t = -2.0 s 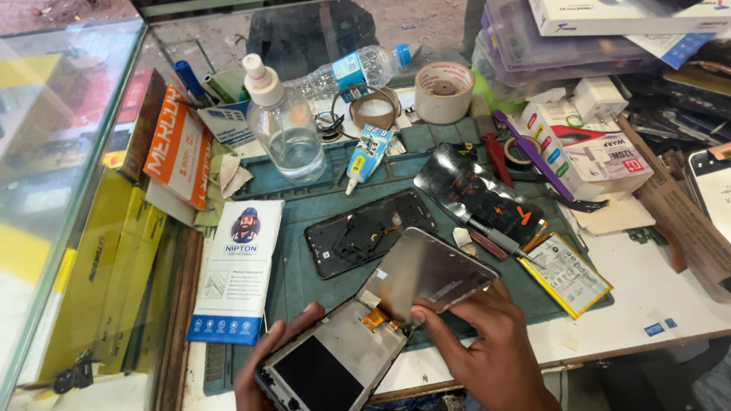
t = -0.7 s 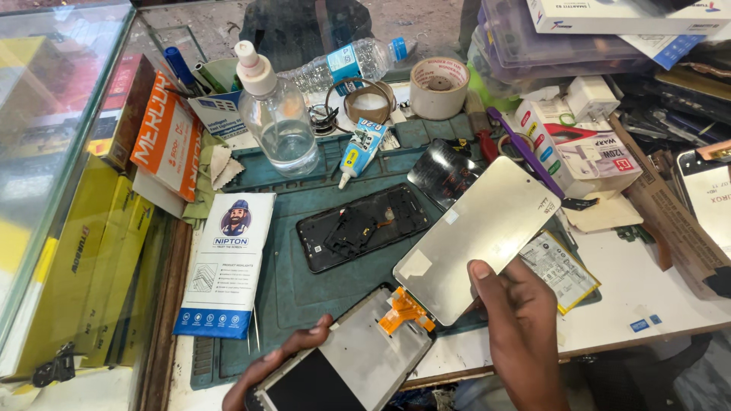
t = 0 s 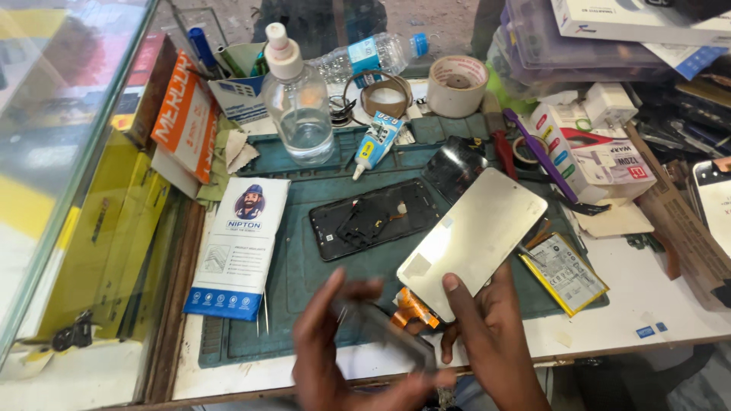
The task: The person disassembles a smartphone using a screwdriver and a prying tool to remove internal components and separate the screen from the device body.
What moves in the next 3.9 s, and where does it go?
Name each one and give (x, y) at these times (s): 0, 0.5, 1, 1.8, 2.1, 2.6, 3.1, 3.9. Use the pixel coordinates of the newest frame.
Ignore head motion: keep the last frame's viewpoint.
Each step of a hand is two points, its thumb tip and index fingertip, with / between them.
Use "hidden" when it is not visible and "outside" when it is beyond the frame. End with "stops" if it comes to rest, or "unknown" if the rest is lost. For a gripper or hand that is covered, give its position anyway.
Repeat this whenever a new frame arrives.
smartphone body frame: (383, 335) (421, 281) (420, 275) (414, 254) (417, 258) (410, 275) (345, 355) (350, 362)
silver-backed screen panel with orange flex cable: (473, 243) (490, 218) (497, 227) (511, 229) (519, 230) (542, 253) (520, 247) (525, 245)
left hand: (429, 365)/(338, 281) (416, 299)/(389, 263) (390, 289)/(392, 280) (393, 348)/(391, 348) (386, 365)/(378, 365) (445, 328)/(366, 269) (324, 369)/(332, 304) (335, 360)/(331, 318)
right hand: (451, 281)/(469, 241) (461, 284)/(477, 234) (461, 279)/(478, 231) (453, 273)/(489, 226) (455, 275)/(494, 230) (454, 309)/(520, 258) (459, 291)/(514, 241) (478, 286)/(514, 241)

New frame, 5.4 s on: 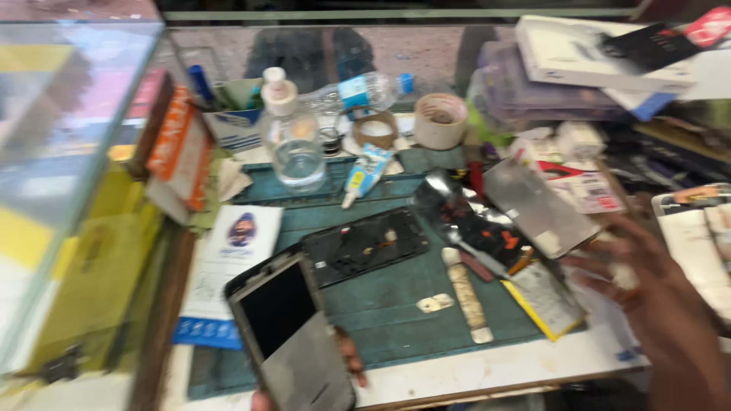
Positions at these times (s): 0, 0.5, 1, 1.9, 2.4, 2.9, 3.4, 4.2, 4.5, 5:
smartphone body frame: (291, 337) (299, 337) (353, 350) (349, 345) (367, 347) (367, 347) (348, 366) (327, 326) stops
black phone back cover: (363, 245) (363, 245) (363, 245) (337, 243) (353, 236) stops
metal tweezers: (247, 352) (247, 352) (247, 352) (247, 352) (303, 350) (360, 348) (417, 347) (509, 362) (494, 328) (460, 339)
left hand: (256, 358)/(319, 315) (237, 361)/(326, 300) (348, 372)/(376, 325) (352, 389)/(367, 342) (381, 378)/(396, 336) (383, 380)/(399, 342) (360, 387)/(384, 367) (331, 382)/(324, 374) (319, 366)/(294, 352) (339, 275)/(312, 204)
right hand: (624, 244)/(613, 220) (606, 286)/(614, 270) (407, 403)/(408, 308) (333, 282)/(329, 216) (257, 373)/(231, 369) (234, 374)/(225, 378) (410, 323)/(399, 286) (495, 337)/(517, 309) (489, 331)/(507, 303) (430, 331)/(445, 312)

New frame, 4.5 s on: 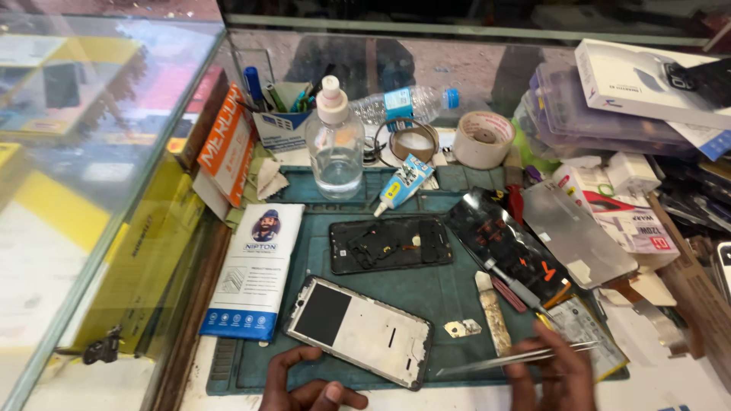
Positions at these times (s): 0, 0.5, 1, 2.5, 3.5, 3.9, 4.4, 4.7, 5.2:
metal tweezers: (520, 357) (487, 365) (494, 360) (530, 351) (577, 361) (481, 351) (453, 329) (487, 347) (499, 326)
gray precision screwdriver: (516, 288) (516, 288) (516, 288) (495, 304) (550, 307) (456, 293) (399, 290) (232, 216) outside
flat prying blade with taped grip: (493, 315) (493, 315) (493, 315) (493, 315) (532, 324) (423, 280) (360, 290) (133, 221) outside
reddish-pink flat tool: (508, 296) (508, 296) (508, 296) (508, 296) (452, 342) (420, 326) (365, 299) (322, 278) hidden
left hand: (336, 374)/(311, 356) (368, 284)/(348, 209) (375, 271)/(373, 198) (453, 298)/(449, 273) (449, 316)/(459, 282) (425, 300)/(440, 270) (388, 293)/(407, 278) (218, 220)/(241, 199) outside
right hand: (515, 359)/(537, 332) (457, 353)/(473, 334) (467, 354)/(477, 339) (508, 315)/(522, 296) (525, 304)/(532, 269) (446, 296)/(450, 248) (421, 298)/(408, 272) (465, 335)/(461, 321) (475, 337)/(480, 320)

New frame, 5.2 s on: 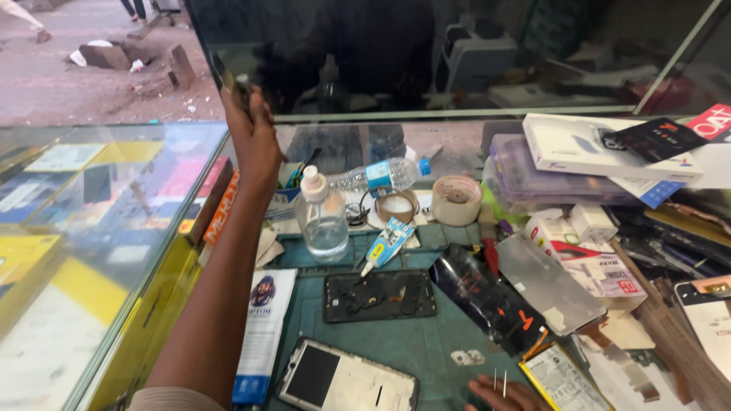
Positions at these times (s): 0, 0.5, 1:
gray precision screwdriver: (244, 91) (277, 121) (273, 113)
left hand: (259, 93)/(255, 84) (283, 135)/(271, 103) (284, 121)/(283, 119)
right hand: (477, 399)/(479, 380) (469, 405)/(457, 387) outside/(473, 396)

